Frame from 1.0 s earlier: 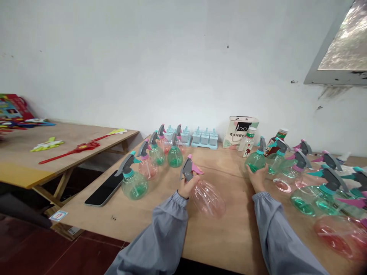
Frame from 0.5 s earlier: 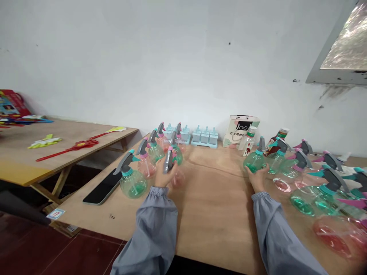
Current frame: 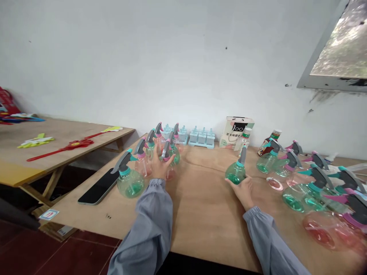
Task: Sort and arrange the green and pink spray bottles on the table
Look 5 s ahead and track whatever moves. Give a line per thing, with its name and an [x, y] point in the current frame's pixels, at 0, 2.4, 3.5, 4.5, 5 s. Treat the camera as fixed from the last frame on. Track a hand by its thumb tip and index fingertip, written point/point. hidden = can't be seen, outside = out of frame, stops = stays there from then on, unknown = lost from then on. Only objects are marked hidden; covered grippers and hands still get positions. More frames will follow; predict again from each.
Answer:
green spray bottle with teal collar: [236, 171] [198, 195] [155, 185] stops
pink spray bottle: [327, 225] hidden [228, 181] [211, 199] [212, 202]
left hand: [174, 154]/[160, 146] [202, 174]/[201, 171] [154, 179]/[132, 166] [210, 172]/[209, 170] [213, 173]/[214, 173]

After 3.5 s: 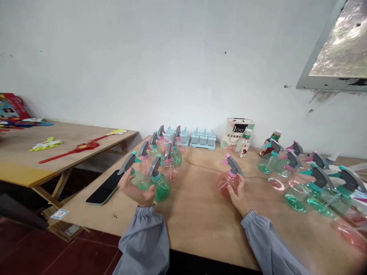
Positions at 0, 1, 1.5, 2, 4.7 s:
pink spray bottle: [229, 181] [213, 198] [215, 202] [217, 200] [201, 141]
green spray bottle with teal collar: [301, 194] [301, 194] [304, 194] [269, 189] [214, 193]
left hand: [158, 179]/[137, 167] [211, 172]/[210, 170] [214, 173]/[215, 174] [213, 173]/[212, 173] [218, 173]/[215, 169]

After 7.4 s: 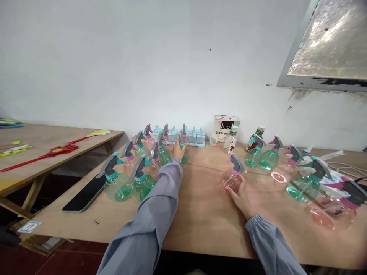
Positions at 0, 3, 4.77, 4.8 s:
pink spray bottle: [232, 179] [181, 163] [182, 168] [182, 168]
green spray bottle with teal collar: [253, 155] [229, 188] [199, 206] [199, 206]
pink spray bottle: [331, 212] [331, 212] [286, 206] [277, 205]
left hand: [188, 142]/[180, 136] [190, 157]/[186, 155] [205, 172]/[209, 173] [205, 172]/[209, 174]
right hand: [227, 186]/[238, 174] [221, 200]/[237, 191] [273, 211]/[288, 206] [273, 211]/[288, 206]

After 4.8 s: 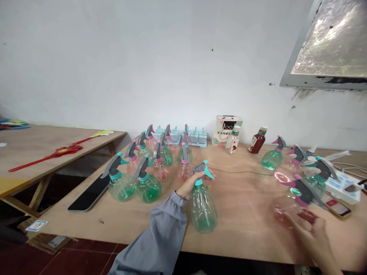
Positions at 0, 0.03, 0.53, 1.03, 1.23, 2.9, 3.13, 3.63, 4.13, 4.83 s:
green spray bottle with teal collar: [202, 206] [202, 206] [205, 203] [203, 206] [206, 202] [179, 188] stops
pink spray bottle: [290, 207] [280, 206] [234, 170] [231, 170] [231, 169] [217, 189] [213, 191] [215, 204] [216, 207] [217, 201]
green spray bottle with teal collar: [312, 184] [312, 184] [312, 184] [312, 184] [312, 184] [312, 184] [312, 184] [309, 186] [276, 186] [246, 182]
left hand: [208, 172]/[211, 173] [208, 172]/[212, 174] [206, 169]/[206, 177] [207, 175]/[208, 179] [203, 173]/[205, 177] [223, 182]/[221, 164] [217, 177]/[215, 161] [215, 172]/[216, 178] [210, 169]/[212, 174] [205, 170]/[209, 176]
right hand: [277, 212]/[292, 207] [277, 212]/[292, 207] [231, 177]/[241, 170] [229, 175]/[238, 168] [229, 175]/[238, 168] [236, 197]/[250, 186] [307, 193]/[343, 196] [293, 184]/[328, 186] [270, 190]/[289, 185] [244, 188]/[256, 179]

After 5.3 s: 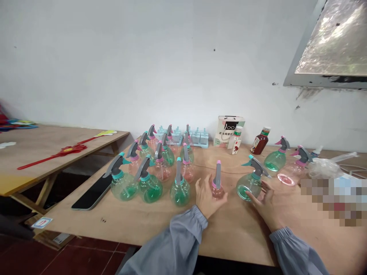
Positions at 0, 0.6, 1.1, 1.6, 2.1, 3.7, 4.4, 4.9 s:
pink spray bottle: [217, 189] [207, 148] [207, 138] stops
green spray bottle with teal collar: [249, 185] [241, 190] [241, 187] [217, 188] [215, 194] [215, 203] [213, 179] [208, 153]
pink spray bottle: [291, 173] [291, 173] [291, 173] [291, 173] [283, 177] [247, 180] [249, 181] [250, 180]
left hand: [225, 196]/[215, 174] [210, 151]/[203, 145] [229, 160]/[221, 151] [223, 176]/[220, 164] [221, 180]/[219, 167] [220, 178]/[218, 180] [218, 179]/[211, 169] [213, 154]/[201, 147]
right hand: [247, 191]/[261, 182] [237, 198]/[249, 186] [238, 194]/[250, 184] [264, 183]/[279, 175] [274, 170]/[295, 173] [241, 185]/[254, 176] stops

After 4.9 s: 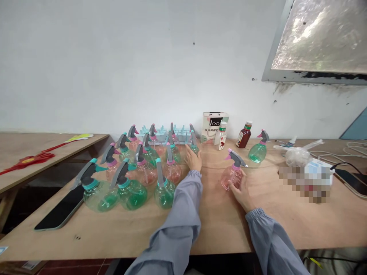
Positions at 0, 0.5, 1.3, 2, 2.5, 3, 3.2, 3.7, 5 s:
pink spray bottle: [232, 176] [223, 186] [202, 193] [202, 191] [202, 190] [204, 194] [198, 193] [195, 179] [191, 169]
green spray bottle with pink collar: [258, 150] [258, 150] [246, 164] [233, 178] [233, 178] [233, 178] [233, 178] [233, 178] [200, 209]
left hand: [200, 152]/[187, 145] [231, 175]/[220, 155] [212, 183]/[212, 170] [198, 173]/[199, 177] [198, 173]/[199, 174] [207, 179]/[207, 180] [202, 174]/[204, 177] [200, 175]/[197, 165] [206, 185]/[206, 179]
right hand: [229, 181]/[237, 169] [212, 196]/[222, 180] unknown

